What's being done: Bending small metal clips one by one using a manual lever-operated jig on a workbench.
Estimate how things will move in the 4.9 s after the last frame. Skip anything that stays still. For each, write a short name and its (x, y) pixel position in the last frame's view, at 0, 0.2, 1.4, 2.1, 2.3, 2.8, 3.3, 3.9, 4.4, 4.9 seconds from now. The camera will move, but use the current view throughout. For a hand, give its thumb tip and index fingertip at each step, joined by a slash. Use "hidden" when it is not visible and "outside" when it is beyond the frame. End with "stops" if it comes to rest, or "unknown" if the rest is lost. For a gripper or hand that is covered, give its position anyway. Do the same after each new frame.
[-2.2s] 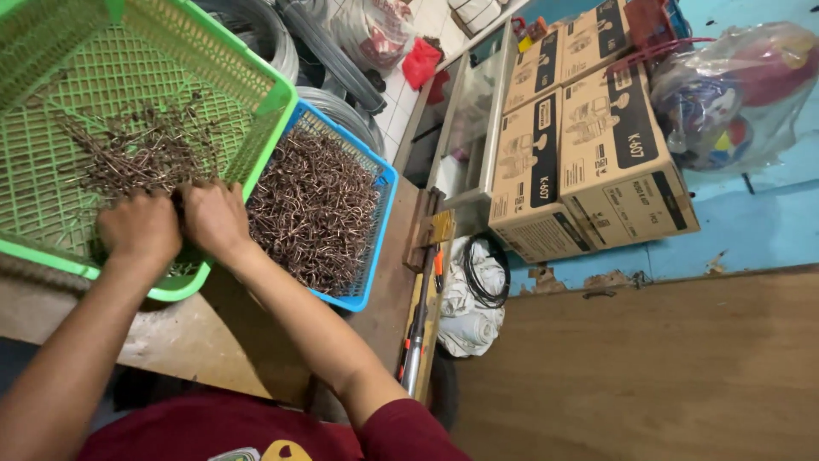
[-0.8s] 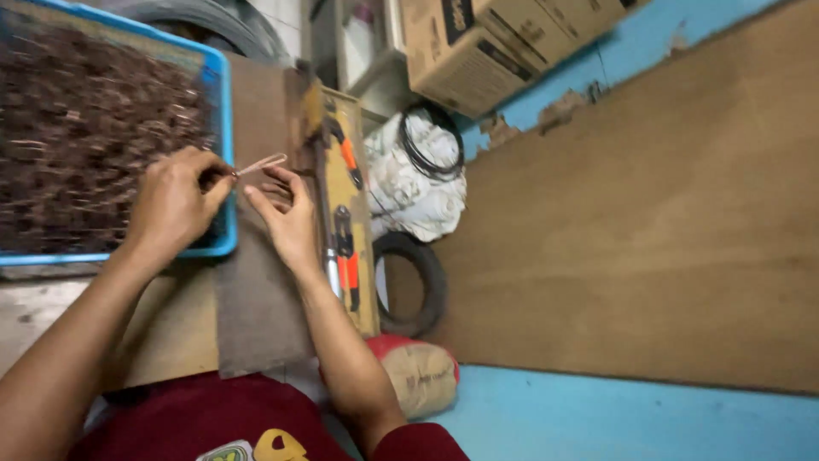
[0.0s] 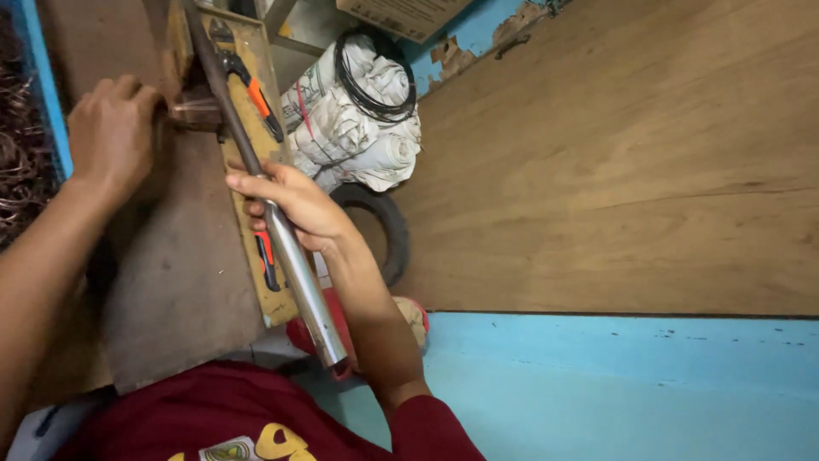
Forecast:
metal jig lever with steel pipe handle: (260, 182) (260, 172) (238, 196) (236, 198) (230, 199) (229, 200) (246, 198) (242, 192) (228, 194) (234, 200)
small copper wire clip: (192, 106) (191, 93) (183, 73) (172, 65) (172, 65) (172, 65) hidden hidden (175, 60) (170, 74)
left hand: (146, 113)/(152, 108) (145, 99)/(145, 92) (176, 77)/(172, 70) (264, 150)/(246, 167) (260, 166)/(243, 171) (249, 170)/(246, 177) (264, 182)/(263, 181) (248, 156)/(235, 163) (155, 78)/(158, 63) (160, 74)/(164, 77)
right hand: (232, 183)/(226, 166) (241, 165)/(224, 157) (220, 215)/(219, 204) (215, 235)/(224, 238) (211, 242)/(221, 243) (214, 239)/(222, 237) (234, 233)/(238, 234) (229, 232)/(233, 235) (220, 234)/(224, 235) (214, 232)/(227, 234)

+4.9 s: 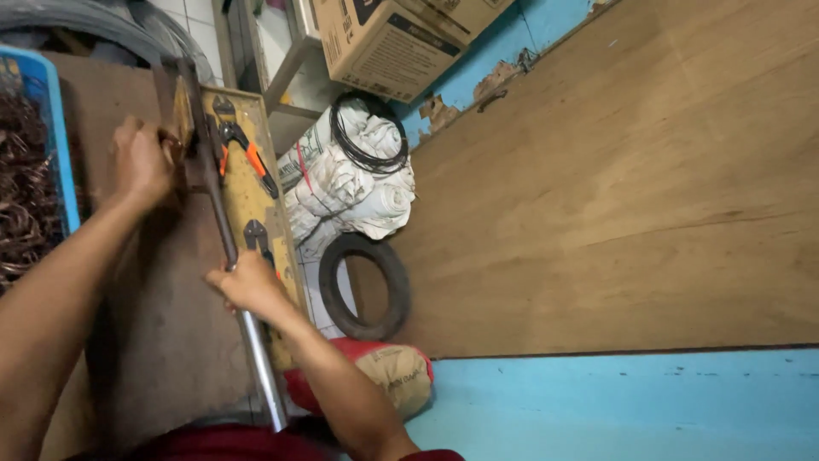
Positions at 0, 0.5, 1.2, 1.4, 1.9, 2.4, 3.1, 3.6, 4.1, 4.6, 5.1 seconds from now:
metal jig lever with steel pipe handle: (229, 246) (240, 234) (246, 248) (253, 252) (234, 232) stops
small copper wire clip: (174, 138) (183, 156) (124, 171) (59, 192) hidden hidden hidden hidden hidden hidden hidden
left hand: (168, 139)/(172, 142) (168, 159)/(168, 160) (124, 183)/(116, 181) (71, 201)/(64, 204) outside outside outside outside outside outside outside
right hand: (208, 276)/(221, 277) (206, 259)/(238, 270) (227, 273)/(244, 279) (231, 271)/(256, 276) (112, 233)/(124, 191) outside outside outside outside outside outside

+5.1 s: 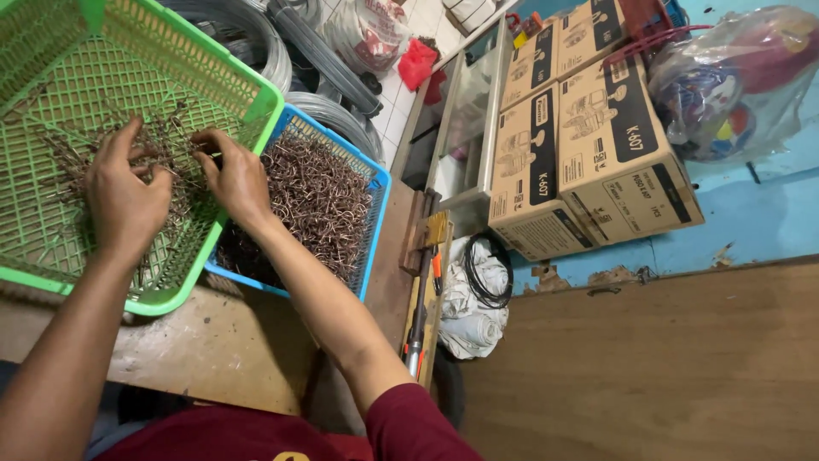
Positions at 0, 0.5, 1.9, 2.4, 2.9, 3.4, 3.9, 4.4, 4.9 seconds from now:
metal jig lever with steel pipe handle: (420, 305) (420, 305) (420, 305) (420, 305) (423, 320) (463, 320) (462, 318) (454, 322) (449, 322)
small copper wire clip: hidden (184, 158) (364, 207) (409, 249) (409, 255) (413, 252) stops
left hand: (157, 169)/(135, 118) (166, 170)/(167, 157) (348, 215)/(348, 204) (406, 249)/(404, 249) (403, 251)/(397, 250) (403, 250)/(396, 251) (404, 247)/(402, 248) (406, 250)/(404, 248) (405, 244)/(408, 241)
right hand: (194, 156)/(196, 140) (193, 161)/(194, 145) (382, 202)/(386, 201) (436, 280)/(444, 276) (408, 318)/(408, 320) (446, 312)/(443, 312) (444, 315)/(441, 314) (436, 321)/(434, 319) (431, 324)/(429, 322)

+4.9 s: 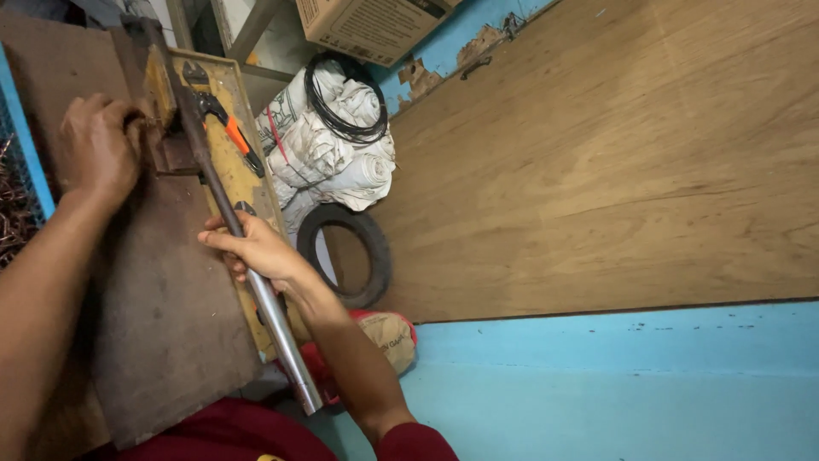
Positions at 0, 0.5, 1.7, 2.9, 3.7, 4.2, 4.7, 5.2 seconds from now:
metal jig lever with steel pipe handle: (230, 218) (223, 224) (208, 221) (220, 226) (211, 234) (224, 238) stops
small copper wire clip: (156, 123) (156, 120) hidden hidden (145, 111) (145, 122) (138, 145) (130, 171)
left hand: (133, 125)/(138, 118) (132, 123)/(132, 119) (226, 189)/(221, 193) (238, 202)/(232, 206) (130, 119)/(122, 99) (125, 125)/(134, 118) (136, 158)/(136, 149) (121, 177)/(110, 182)
right hand: (200, 237)/(208, 230) (200, 241)/(203, 239) (196, 266)/(207, 267) (212, 266)/(219, 271) (199, 272)/(208, 273) (197, 270)/(222, 278) (198, 260)/(227, 265) (206, 277)/(229, 272)

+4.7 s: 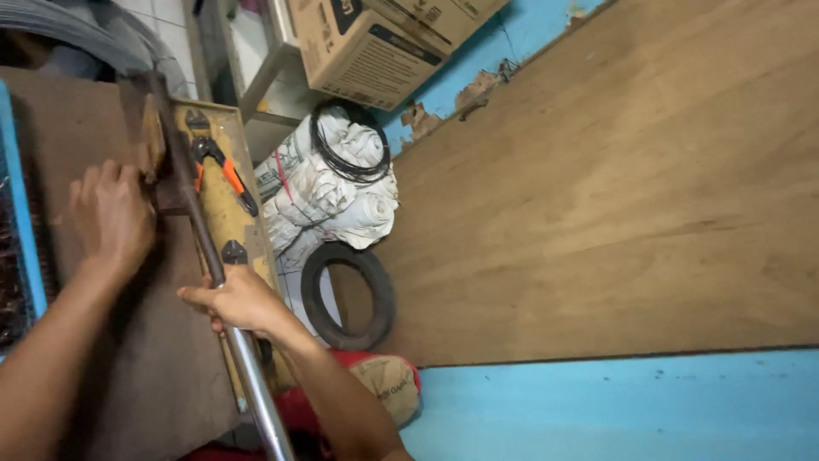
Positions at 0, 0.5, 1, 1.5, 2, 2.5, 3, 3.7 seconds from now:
metal jig lever with steel pipe handle: (214, 265) (216, 268) (219, 270) (204, 243) stops
small copper wire clip: (136, 181) (123, 205) hidden hidden hidden hidden hidden hidden
left hand: (134, 194)/(136, 186) (114, 211)/(102, 216) outside outside outside outside outside outside
right hand: (178, 291)/(207, 297) (188, 310)/(212, 305) (200, 286)/(221, 243) outside outside outside outside outside

